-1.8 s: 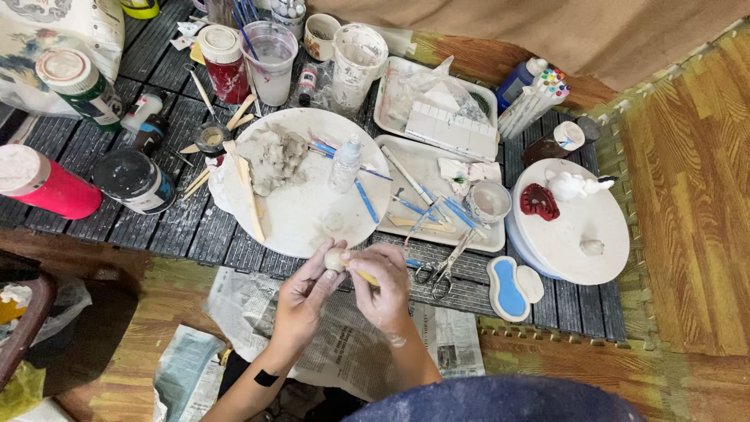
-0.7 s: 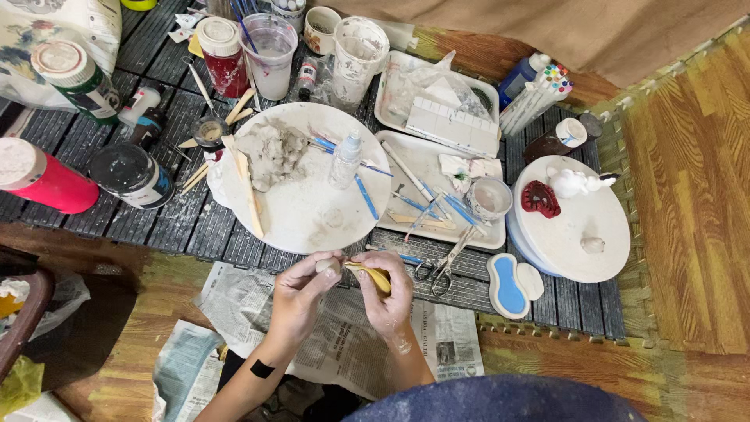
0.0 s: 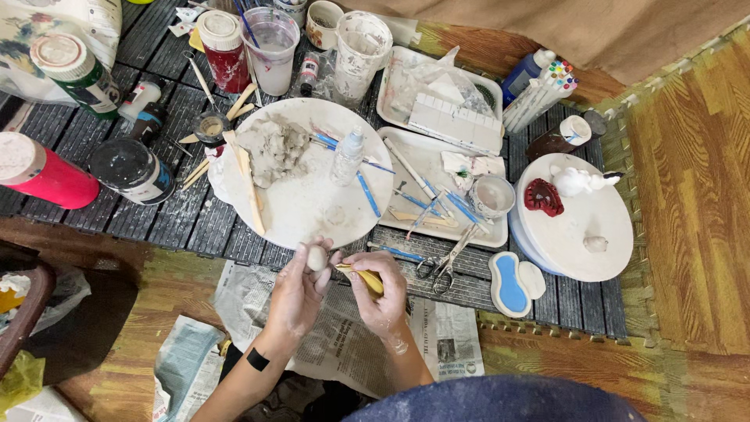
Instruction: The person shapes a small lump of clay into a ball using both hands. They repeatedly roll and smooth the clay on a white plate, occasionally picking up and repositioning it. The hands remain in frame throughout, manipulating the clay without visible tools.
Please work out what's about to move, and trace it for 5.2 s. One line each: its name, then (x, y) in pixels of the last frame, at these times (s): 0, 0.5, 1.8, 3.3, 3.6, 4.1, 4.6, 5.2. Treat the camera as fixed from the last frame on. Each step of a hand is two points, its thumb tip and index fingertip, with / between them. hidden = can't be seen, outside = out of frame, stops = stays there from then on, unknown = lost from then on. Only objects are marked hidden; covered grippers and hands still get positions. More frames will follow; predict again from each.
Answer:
small gray clay ball: (316, 258) (325, 250) (325, 255) (342, 267) (333, 250) (324, 221) stops
yellow pottery rib: (368, 279) (351, 269) (362, 287) (381, 290) (383, 266) (365, 234) (344, 223) (333, 215)
left hand: (300, 247)/(322, 240) (311, 255)/(326, 234) (322, 264)/(324, 242) (340, 275)/(340, 243) (334, 266)/(333, 239) (328, 239)/(319, 214) (327, 237)/(303, 186) (328, 236)/(302, 188)
right hand: (351, 271)/(357, 266) (337, 258)/(345, 252) (344, 270)/(345, 269) (362, 279)/(363, 280) (366, 257)/(374, 249) (351, 225)/(359, 215) (333, 217)/(332, 204) (324, 216)/(317, 198)

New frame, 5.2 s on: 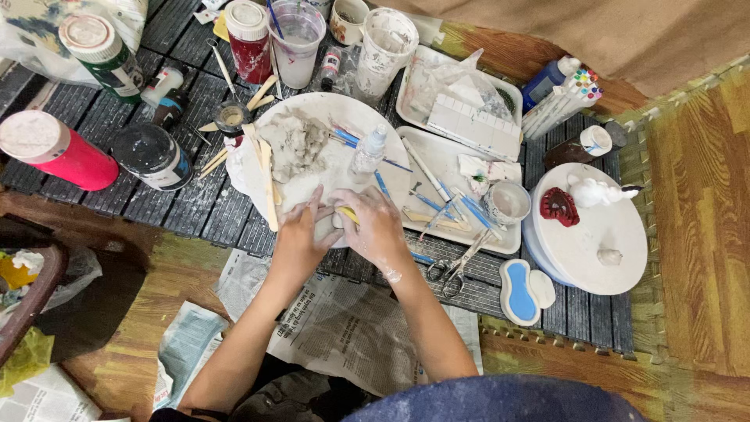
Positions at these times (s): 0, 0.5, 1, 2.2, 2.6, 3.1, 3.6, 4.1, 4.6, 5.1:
small gray clay ball: (339, 219) (344, 221) hidden (340, 219) (338, 220) (332, 222) (322, 223) (321, 218) (318, 216) (315, 214)
yellow pottery rib: (348, 213) (360, 206) hidden (360, 227) (361, 232) (421, 231) (428, 162) (391, 148) (392, 150) (388, 154)
left hand: (341, 234)/(319, 185) (348, 243)/(323, 186) (341, 243)/(327, 187) (348, 253)/(336, 201) (343, 253)/(334, 201) (341, 252)/(329, 202) (331, 236)/(329, 205) (338, 241)/(317, 178) (322, 227)/(304, 172) (328, 216)/(321, 182)
right hand: (339, 213)/(333, 195) (354, 207)/(351, 186) (346, 234)/(323, 218) (353, 223)/(356, 207) (351, 226)/(351, 215) (404, 224)/(412, 212) (418, 158)/(426, 142) (379, 147)/(387, 127) (381, 145)/(390, 134) (378, 149)/(387, 138)

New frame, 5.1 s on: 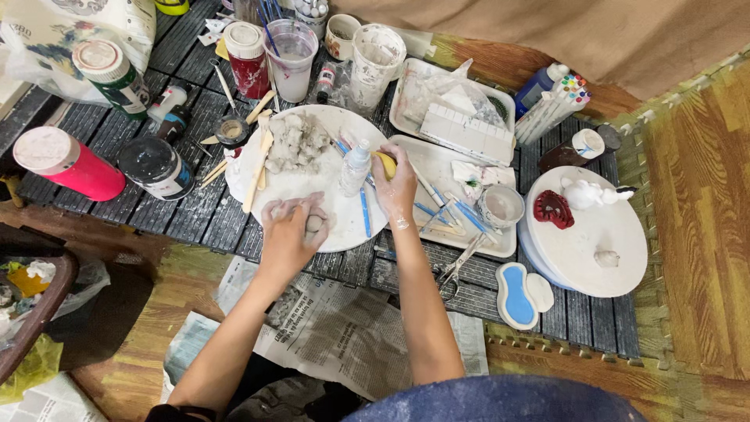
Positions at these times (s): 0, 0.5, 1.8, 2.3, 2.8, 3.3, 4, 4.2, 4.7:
left hand: (328, 225)/(320, 192) (315, 237)/(321, 201) (320, 237)/(329, 204) (313, 239)/(305, 195) (321, 250)/(291, 195) (322, 234)/(308, 193) (332, 186)/(333, 167) stops

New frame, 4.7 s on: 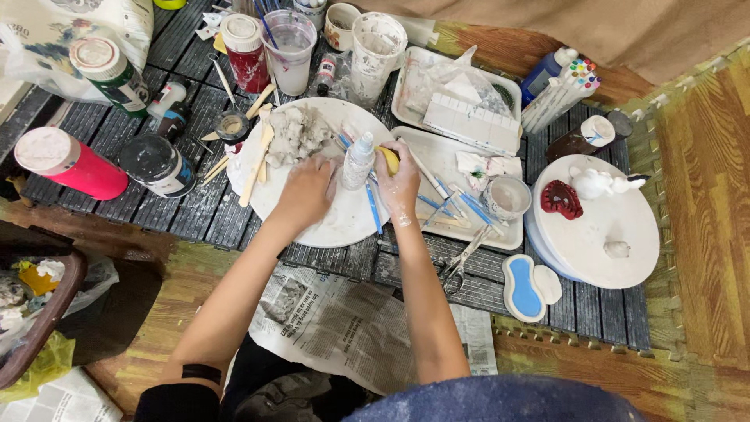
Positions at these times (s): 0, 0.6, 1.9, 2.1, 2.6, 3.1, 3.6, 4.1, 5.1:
small gray clay ball: hidden (315, 233) (309, 225) (309, 228) (330, 246) (336, 265) (341, 272) (350, 268) (342, 266)
left hand: (335, 183)/(336, 161) (325, 232)/(325, 211) (319, 252)/(293, 192) (317, 241)/(303, 198) (337, 265)/(325, 223) (346, 288)/(336, 248) (347, 296)/(338, 249) (353, 292)/(348, 241) (345, 281)/(346, 251)
right hand: (379, 154)/(385, 148) (381, 155)/(386, 148) (384, 156)/(387, 148) (398, 149)/(394, 137) (349, 251)/(344, 233) (348, 271)/(344, 247) (361, 269)/(349, 255) (366, 267)/(351, 252) (352, 274)/(353, 250)

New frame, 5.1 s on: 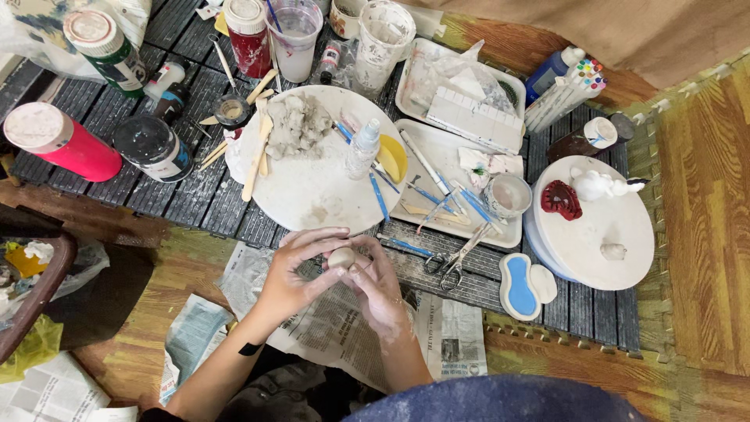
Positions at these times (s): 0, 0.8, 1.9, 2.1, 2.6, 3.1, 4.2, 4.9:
small gray clay ball: (341, 259) (351, 262) (377, 270) (373, 268) (372, 278) (371, 278) stops
left hand: (344, 274)/(346, 244) (342, 278)/(346, 251) (372, 287)/(369, 260) (366, 280)/(364, 261) (366, 289)/(360, 273) (359, 292)/(360, 264) (336, 260)/(363, 265) (336, 263)/(356, 270)
right hand: (351, 267)/(352, 242) (367, 261)/(352, 250) (386, 277)/(389, 259) (379, 283)/(387, 262) (374, 285)/(388, 273) (374, 285)/(389, 276) (379, 284)/(382, 266) (377, 283)/(377, 266)

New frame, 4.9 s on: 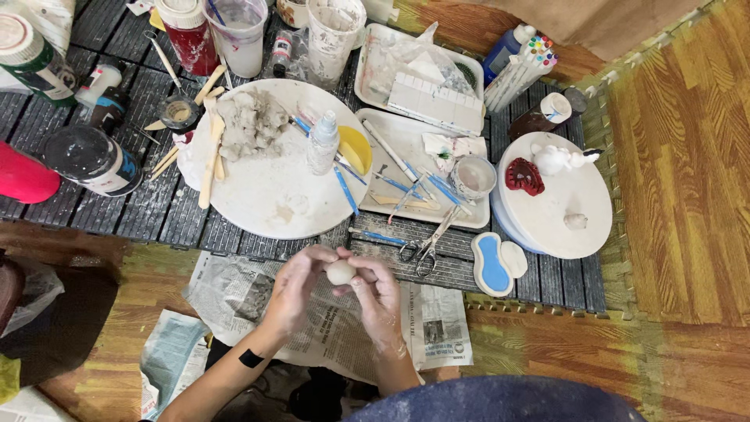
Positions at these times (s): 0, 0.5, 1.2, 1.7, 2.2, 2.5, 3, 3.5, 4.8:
small gray clay ball: (341, 272) (345, 272) (347, 286) (349, 289) (347, 287) (344, 290) (344, 294) (343, 296) (348, 280)
left hand: (309, 261)/(331, 265) (344, 292)/(337, 259) (344, 306)/(347, 278) (342, 308)/(349, 275) (343, 306)/(345, 276) (341, 310)/(345, 279) (339, 309)/(345, 283) (339, 311)/(348, 287) (349, 297)/(334, 273)
right hand: (353, 276)/(351, 258) (359, 279)/(354, 261) (352, 292)/(352, 261) (352, 286)/(350, 265) (351, 296)/(351, 259) (358, 288)/(351, 261) (349, 294)/(351, 260) (349, 294)/(352, 260) (339, 292)/(350, 255)

